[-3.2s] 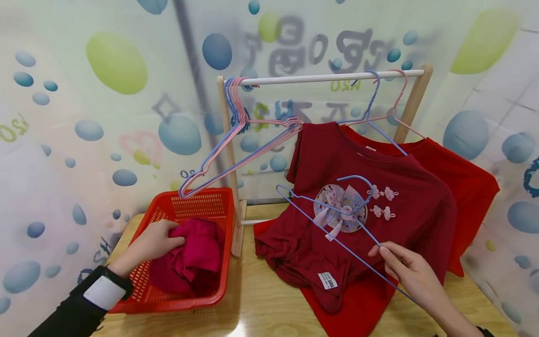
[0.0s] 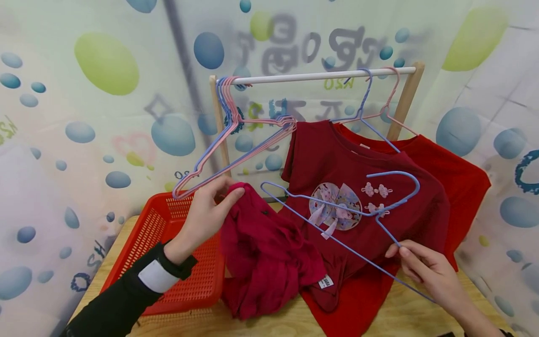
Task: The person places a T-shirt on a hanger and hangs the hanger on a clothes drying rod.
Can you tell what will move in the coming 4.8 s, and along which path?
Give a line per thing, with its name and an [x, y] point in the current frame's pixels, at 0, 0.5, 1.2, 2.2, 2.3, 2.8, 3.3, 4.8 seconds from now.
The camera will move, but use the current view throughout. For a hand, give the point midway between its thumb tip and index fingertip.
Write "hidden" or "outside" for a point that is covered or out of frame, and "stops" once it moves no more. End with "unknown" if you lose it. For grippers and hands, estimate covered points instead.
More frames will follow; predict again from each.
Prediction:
magenta T-shirt: [266, 255] [264, 258] [262, 261] [260, 264] [260, 264] [261, 268] stops
blue wire hanger: [364, 229] [367, 234] [363, 239] [360, 240] [358, 240] [350, 239] [345, 239] [330, 237]
left hand: [250, 193] [252, 197] [252, 202] [256, 209] [258, 211] [267, 219] [271, 227] [284, 231]
right hand: [402, 254] [406, 258] [403, 261] [397, 261] [394, 261] [386, 257] [382, 255] [372, 251]

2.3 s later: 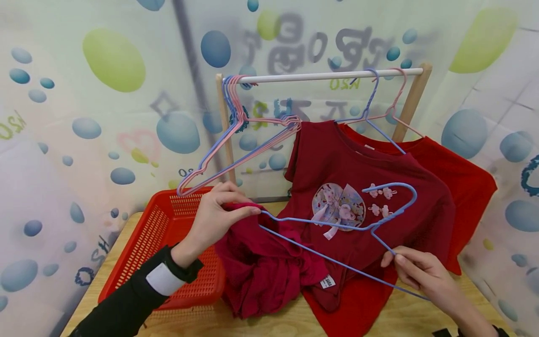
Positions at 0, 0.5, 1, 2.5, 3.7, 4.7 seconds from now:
blue wire hanger: [362, 241] [354, 239] [348, 239] [334, 237] [318, 236] [308, 235]
left hand: [263, 210] [271, 218] [276, 226] [288, 230] [301, 228] [311, 228]
right hand: [398, 262] [389, 258] [386, 256] [376, 252] [358, 248] [351, 246]

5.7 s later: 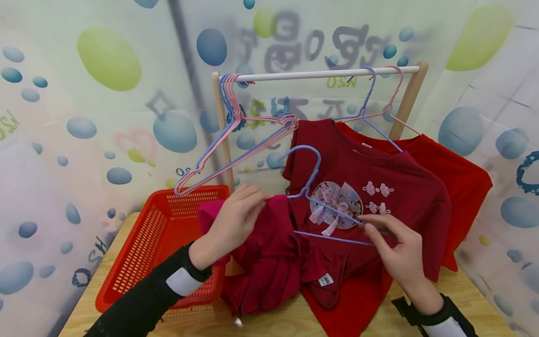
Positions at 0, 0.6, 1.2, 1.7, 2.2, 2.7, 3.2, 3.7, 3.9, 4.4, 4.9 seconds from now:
magenta T-shirt: [266, 255] [264, 245] [264, 244] [270, 241] [293, 243] [298, 245] [298, 248] [299, 249] [299, 249] [296, 252] [294, 255]
blue wire hanger: [302, 208] [280, 184] [270, 181] [254, 181] [248, 181] [251, 185] [251, 190] [254, 194] [255, 195] [262, 200] [265, 203]
left hand: [277, 201] [258, 185] [251, 186] [235, 185] [231, 187] [232, 194] [233, 200] [237, 203] [239, 204] [244, 208] [247, 208]
right hand: [372, 221] [332, 232] [321, 233] [349, 215] [380, 194] [388, 196] [388, 198] [384, 198] [382, 199] [372, 204] [363, 208]

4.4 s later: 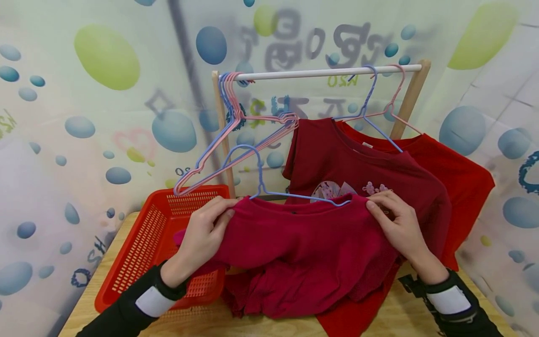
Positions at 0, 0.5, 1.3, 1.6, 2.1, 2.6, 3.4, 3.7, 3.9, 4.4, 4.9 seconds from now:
blue wire hanger: [262, 200] [265, 203] [271, 206] [277, 208] [278, 207] [281, 208] [285, 208] [286, 208] [289, 209] [296, 211] [302, 214]
left hand: [245, 208] [248, 209] [253, 211] [257, 212] [259, 212] [261, 211] [264, 211] [266, 212] [269, 213] [275, 214] [281, 216]
right hand: [374, 204] [364, 208] [358, 211] [353, 214] [348, 213] [343, 213] [337, 211] [334, 211] [332, 212] [328, 213] [328, 214]

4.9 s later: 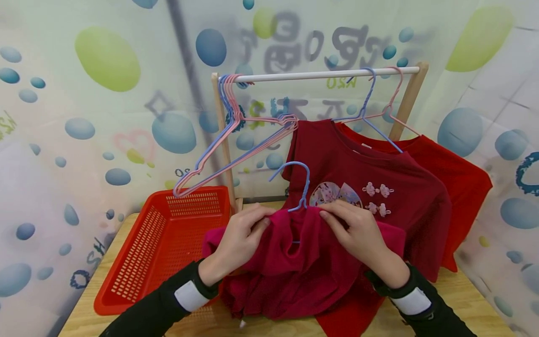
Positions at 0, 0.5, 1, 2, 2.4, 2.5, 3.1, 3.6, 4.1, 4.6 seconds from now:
blue wire hanger: [302, 214] [310, 216] [329, 213] [346, 203] [324, 209] [317, 211] [308, 215] [302, 215] [295, 213] [286, 209]
left hand: [280, 217] [286, 213] [239, 223] [234, 243] [239, 214] [248, 221] [256, 229] [251, 228] [245, 226] [237, 225]
right hand: [327, 215] [335, 214] [355, 212] [369, 204] [349, 207] [341, 209] [333, 214] [346, 219] [358, 226] [381, 224]

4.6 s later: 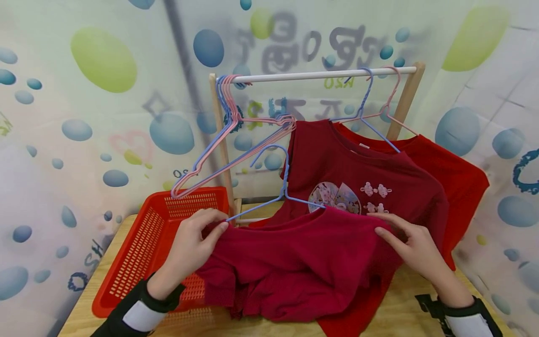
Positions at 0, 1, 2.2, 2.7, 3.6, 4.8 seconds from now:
magenta T-shirt: [298, 264] [300, 264] [301, 265] [303, 266] [303, 265] [322, 243]
blue wire hanger: [284, 209] [286, 209] [283, 211] [285, 213] [314, 211] [353, 182]
left hand: [235, 225] [239, 224] [248, 220] [249, 221] [248, 223] [245, 238]
right hand: [380, 223] [390, 224] [392, 227] [403, 235] [381, 223] [419, 212]

